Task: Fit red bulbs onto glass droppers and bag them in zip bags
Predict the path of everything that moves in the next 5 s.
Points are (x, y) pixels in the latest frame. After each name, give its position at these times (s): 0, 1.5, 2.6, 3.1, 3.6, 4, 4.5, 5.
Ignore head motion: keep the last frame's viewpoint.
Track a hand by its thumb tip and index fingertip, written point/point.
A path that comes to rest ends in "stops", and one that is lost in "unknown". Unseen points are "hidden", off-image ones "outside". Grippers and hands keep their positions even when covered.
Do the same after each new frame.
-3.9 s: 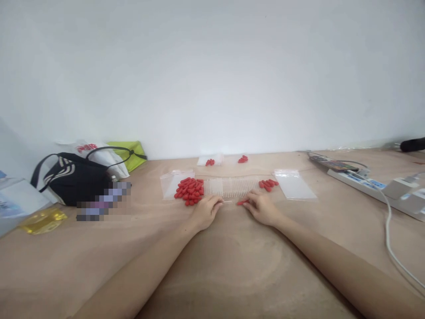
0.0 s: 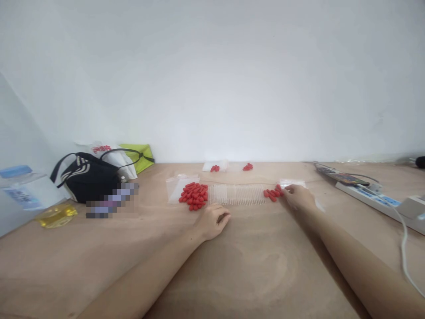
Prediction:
glass dropper tube: hidden hidden (236, 210) (237, 213) (238, 217) (239, 217) (240, 215) (239, 219)
left hand: (229, 216)/(231, 218) (234, 187)/(229, 185) (228, 213)/(233, 214) (231, 216)/(235, 218) (232, 218)/(236, 220) (233, 218)/(237, 221) (234, 217)/(238, 217) (234, 220)/(234, 223)

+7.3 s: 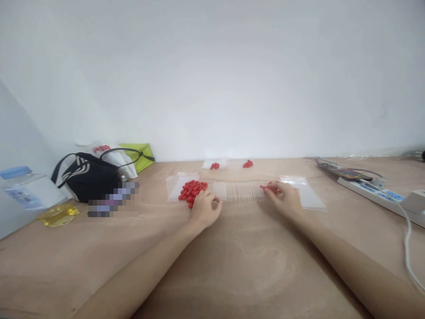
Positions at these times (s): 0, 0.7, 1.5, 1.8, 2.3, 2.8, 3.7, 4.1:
red rubber bulb: (265, 187) (252, 212) (252, 212) (253, 213) (248, 209) (247, 213) (249, 220) (248, 213)
glass dropper tube: hidden hidden (231, 209) (233, 216) (235, 211) (237, 215) (238, 219) (238, 214)
left hand: (219, 202)/(219, 205) (215, 189)/(210, 188) (224, 210)/(223, 213) (228, 218)/(227, 215) (230, 212)/(229, 215) (233, 214)/(231, 220) (234, 218)/(233, 224) (235, 215)/(235, 218)
right hand: (268, 191)/(267, 191) (252, 215)/(251, 215) (252, 214)/(248, 214) (250, 216)/(247, 212) (248, 213)/(245, 214) (244, 217)/(242, 218) (243, 223)/(242, 223) (244, 216)/(244, 218)

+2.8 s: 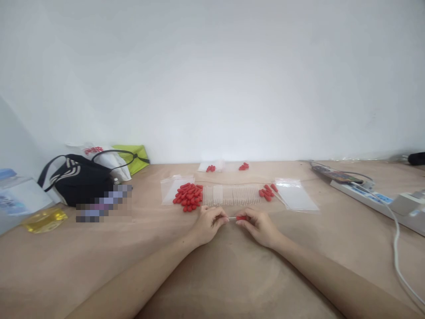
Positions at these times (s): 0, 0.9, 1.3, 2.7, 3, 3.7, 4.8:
red rubber bulb: (241, 218) (243, 224) (242, 217) (268, 186) stops
glass dropper tube: (232, 219) (233, 223) (233, 218) (276, 195) hidden hidden (275, 197)
left hand: (228, 218)/(226, 224) (230, 222)/(228, 228) (230, 219)/(230, 221) (226, 221)/(228, 221) (226, 222)/(228, 221) (210, 199)/(211, 201) (222, 210)/(225, 211)
right hand: (239, 221)/(237, 222) (238, 227)/(237, 227) (239, 220)/(239, 221) (273, 187)/(276, 190) (274, 193)/(274, 193) (263, 212)/(259, 212) (253, 212)/(248, 212)

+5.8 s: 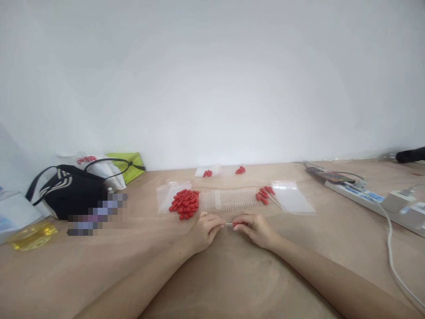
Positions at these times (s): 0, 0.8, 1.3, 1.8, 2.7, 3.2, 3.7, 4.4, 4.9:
red rubber bulb: (237, 224) (239, 227) (242, 218) (250, 183) (265, 188) hidden hidden (264, 189) (264, 189)
glass dropper tube: (228, 224) (230, 226) (228, 220) (246, 202) (274, 199) hidden hidden (274, 200) (274, 200)
red rubber bulb: hidden hidden hidden hidden hidden (259, 196) (252, 197) (240, 219) (240, 219)
left hand: (222, 225)/(228, 226) (226, 226)/(229, 229) (222, 225)/(225, 224) (228, 227)/(229, 219) (225, 232)/(228, 231) (211, 200)/(209, 202) unknown
right hand: (235, 226)/(232, 229) (234, 230)/(234, 230) (237, 221)/(236, 218) (245, 195)/(243, 196) (272, 196)/(277, 206) (263, 194)/(263, 198) (256, 199)/(255, 202) (242, 222)/(237, 224) (240, 224)/(239, 226)

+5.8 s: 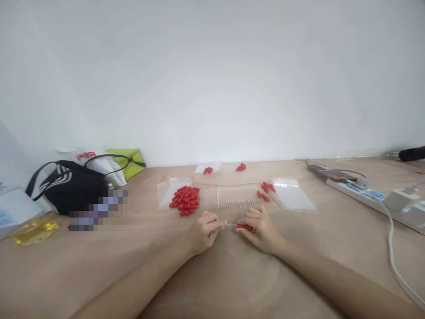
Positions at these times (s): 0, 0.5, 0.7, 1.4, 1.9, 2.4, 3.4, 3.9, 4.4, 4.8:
red rubber bulb: (244, 227) (241, 228) (240, 229) (250, 193) (265, 187) stops
glass dropper tube: (231, 226) (230, 228) (229, 227) (242, 211) (272, 197) (273, 200) hidden hidden (273, 200) (273, 200)
red rubber bulb: hidden hidden hidden hidden hidden hidden (260, 194) (251, 200) (240, 215) (241, 217)
glass dropper tube: hidden hidden hidden hidden hidden hidden hidden (219, 196) (228, 215) (230, 218)
left hand: (221, 226)/(230, 226) (224, 228)/(229, 227) (223, 227)/(229, 228) (230, 230)/(227, 215) (225, 230)/(227, 231) (225, 230)/(227, 231) (218, 195)/(213, 195) (218, 202)/(219, 204) (217, 216)/(223, 217) (219, 220)/(227, 218)
right hand: (238, 230)/(238, 230) (237, 232)/(236, 232) (235, 231)/(235, 232) (248, 197)/(246, 193) (267, 186)/(269, 189) (267, 189)/(269, 189) (264, 192)/(268, 199) (255, 201)/(254, 203) (241, 219)/(235, 219) (238, 222)/(233, 220)

